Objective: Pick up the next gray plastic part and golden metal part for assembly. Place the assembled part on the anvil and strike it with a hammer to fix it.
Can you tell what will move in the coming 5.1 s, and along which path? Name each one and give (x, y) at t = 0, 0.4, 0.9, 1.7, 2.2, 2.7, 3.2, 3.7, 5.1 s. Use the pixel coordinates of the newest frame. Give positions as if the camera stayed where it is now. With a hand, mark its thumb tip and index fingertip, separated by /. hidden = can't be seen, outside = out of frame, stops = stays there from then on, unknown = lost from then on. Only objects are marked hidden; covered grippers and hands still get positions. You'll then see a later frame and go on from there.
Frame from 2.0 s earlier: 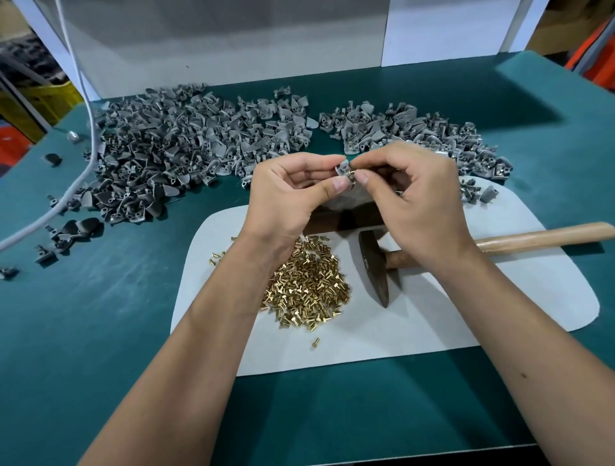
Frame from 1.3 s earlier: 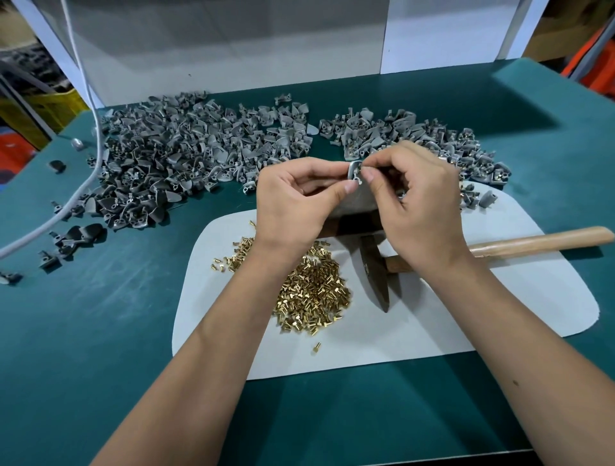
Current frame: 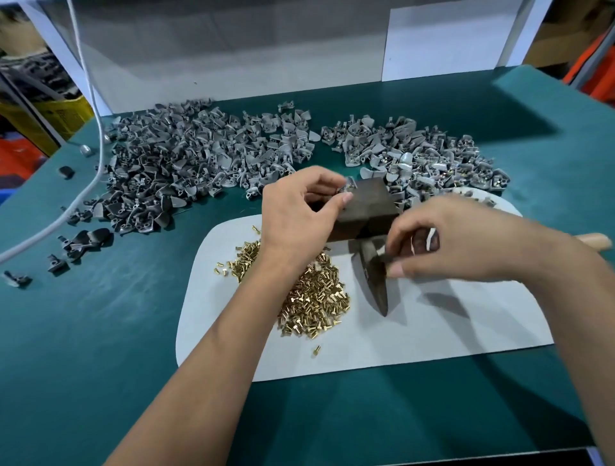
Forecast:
hammer with wooden handle: (375, 272) (376, 227) (381, 129) (364, 157) (362, 164) (370, 142) (367, 163) (374, 253) (374, 267)
gray plastic part: (349, 185) (350, 200) (352, 200) (351, 200) (349, 202) (350, 200) (348, 200) (345, 198) hidden
left hand: (349, 198)/(347, 184) (342, 200)/(343, 190) (339, 203)/(342, 198) (339, 205)/(342, 198) (339, 204)/(343, 196) (337, 202)/(340, 196) (337, 204)/(341, 199) (334, 198)/(339, 201) (251, 204)/(256, 193)
right hand: (387, 270)/(389, 258) (392, 230)/(395, 234) (381, 146)/(382, 152) (378, 149)/(386, 157) (370, 168)/(379, 175) (376, 151)/(386, 157) (375, 163)/(383, 176) (384, 262)/(394, 256) (320, 226)/(327, 220)

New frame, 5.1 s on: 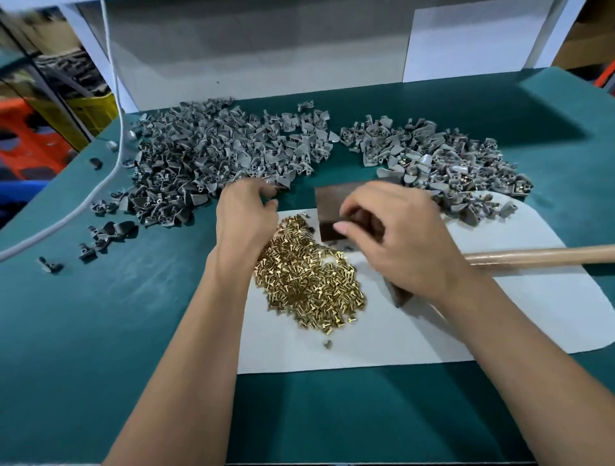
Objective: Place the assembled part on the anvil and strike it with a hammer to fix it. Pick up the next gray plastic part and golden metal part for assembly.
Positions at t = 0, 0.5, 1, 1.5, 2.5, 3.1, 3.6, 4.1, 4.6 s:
gray plastic part: hidden (275, 199) (283, 198) (287, 174) (369, 193) (372, 195) (367, 189) (370, 194) (369, 183)
small brass rivet: hidden hidden hidden (319, 237) (374, 195) (377, 196) (372, 190) (374, 194) (375, 184)
left hand: (270, 202)/(274, 191) (276, 201)/(275, 188) (283, 203)/(282, 198) (284, 182)/(285, 169) (366, 211)/(363, 195) (375, 217)/(366, 196) (376, 211)/(363, 183) (376, 216)/(365, 191) (354, 177)/(365, 178)
right hand: (338, 225)/(346, 219) (316, 352)/(312, 334) (298, 330)/(297, 322) (321, 237)/(320, 234) (380, 195)/(401, 177) (383, 193)/(394, 187) (382, 187)/(377, 180) (387, 191)/(382, 190) (385, 184)/(382, 188)

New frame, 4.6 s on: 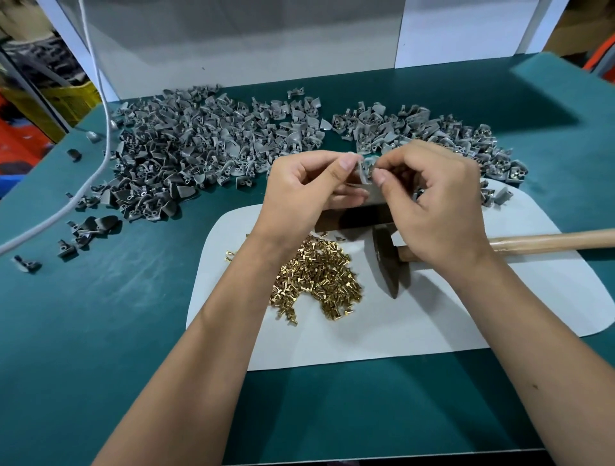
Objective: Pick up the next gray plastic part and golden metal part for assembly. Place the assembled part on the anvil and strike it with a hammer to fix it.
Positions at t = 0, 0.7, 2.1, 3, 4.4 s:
hammer with wooden handle: (386, 258) (386, 258) (387, 108) (378, 100) (389, 233)
gray plastic part: (365, 170) (368, 172) (350, 189) stops
small brass rivet: (371, 171) (373, 175) (348, 187) stops
left hand: (349, 163)/(361, 165) (362, 191)/(362, 170) (340, 195)/(340, 191) stops
right hand: (382, 170)/(379, 175) (382, 177)/(380, 180) (387, 123)/(384, 135) (373, 122)/(378, 130) (402, 242)/(405, 232)

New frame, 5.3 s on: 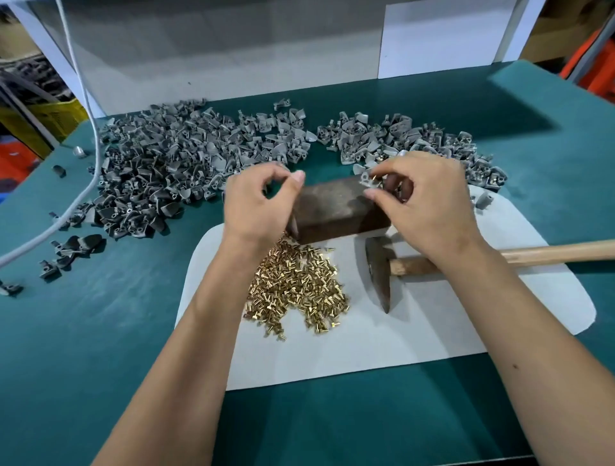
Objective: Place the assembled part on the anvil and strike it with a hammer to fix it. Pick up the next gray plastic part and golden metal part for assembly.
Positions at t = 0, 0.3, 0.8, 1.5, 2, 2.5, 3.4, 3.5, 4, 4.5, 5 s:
gray plastic part: hidden hidden hidden hidden (254, 175) (287, 175) (332, 192) (331, 190) (334, 190) (340, 192) (335, 179)
small brass rivet: hidden hidden hidden hidden (287, 236) (391, 178) (338, 191) (338, 191) (341, 195) (345, 195) (341, 182)
left hand: (299, 174)/(302, 186) (256, 186)/(256, 186) (216, 211)/(236, 197) (213, 197)/(227, 184) (256, 184)/(255, 172) (280, 173)/(288, 163) (326, 209)/(332, 178) (326, 208)/(332, 177) (336, 211)/(333, 184) (340, 212)/(338, 188) (330, 195)/(334, 177)
right hand: (364, 189)/(369, 170) (419, 169)/(420, 141) (244, 340)/(246, 316) (269, 275)/(275, 272) (290, 235)/(290, 232) (399, 174)/(390, 170) (344, 191)/(352, 170) (344, 190)/(352, 170) (345, 191)/(359, 179) (351, 195)/(361, 186) (355, 181)/(349, 178)

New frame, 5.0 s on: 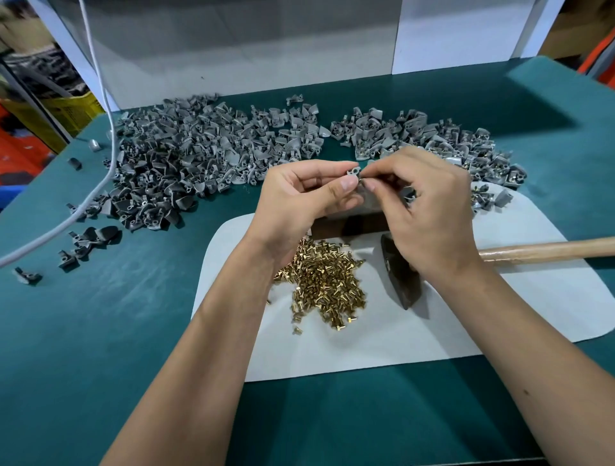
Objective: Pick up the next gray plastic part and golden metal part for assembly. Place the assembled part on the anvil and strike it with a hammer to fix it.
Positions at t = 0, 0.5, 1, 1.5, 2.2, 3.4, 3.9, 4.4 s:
hammer with wooden handle: (400, 269) (400, 269) (400, 269) (400, 269) (404, 268) (367, 162) (385, 122) (375, 158)
gray plastic part: (354, 173) (362, 173) (366, 180) (366, 185) (353, 198) stops
small brass rivet: (359, 176) (367, 174) (369, 179) (370, 183) (353, 195) hidden (352, 195) (351, 196)
left hand: (348, 189)/(352, 172) (358, 192)/(355, 175) (361, 192)/(366, 183) (362, 201)/(364, 185) (345, 196)/(348, 190) (341, 201)/(344, 197) stops
right hand: (373, 175)/(368, 173) (378, 173)/(373, 172) (380, 180)/(377, 177) (391, 171)/(378, 180) (416, 284)/(418, 260) (374, 158)/(382, 167) (392, 132)/(395, 142) (381, 159)/(390, 168)

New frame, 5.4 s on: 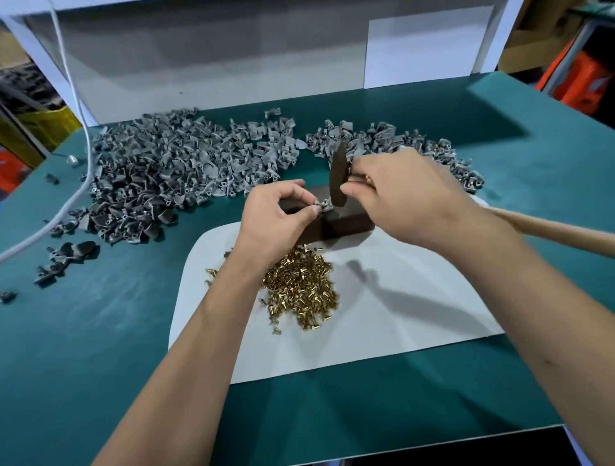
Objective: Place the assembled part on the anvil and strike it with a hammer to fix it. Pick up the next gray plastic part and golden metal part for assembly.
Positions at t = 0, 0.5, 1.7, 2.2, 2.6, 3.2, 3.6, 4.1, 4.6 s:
hammer with wooden handle: (338, 174) (361, 271) hidden (348, 259) stops
small bunch of gray plastic parts: (70, 255) (70, 255) (51, 262) (45, 259) (67, 245) hidden hidden hidden hidden
gray plastic part: (6, 297) (6, 297) (6, 297) (6, 297) (58, 256) hidden hidden hidden hidden
left hand: (314, 211)/(316, 207) (319, 209)/(322, 208) (162, 222)/(145, 215) (154, 197)/(130, 205) (31, 250)/outside (181, 187)/(158, 180) (190, 203)/(175, 196) (225, 206)/(209, 194) (224, 182)/(215, 180)
right hand: (342, 178)/(356, 188) (372, 272)/(381, 262) (249, 273)/(249, 252) (196, 298)/(208, 277) (112, 289)/(121, 236) (170, 243)/(185, 194) (216, 280)/(215, 269) (240, 283)/(247, 287) (237, 272)/(240, 270)

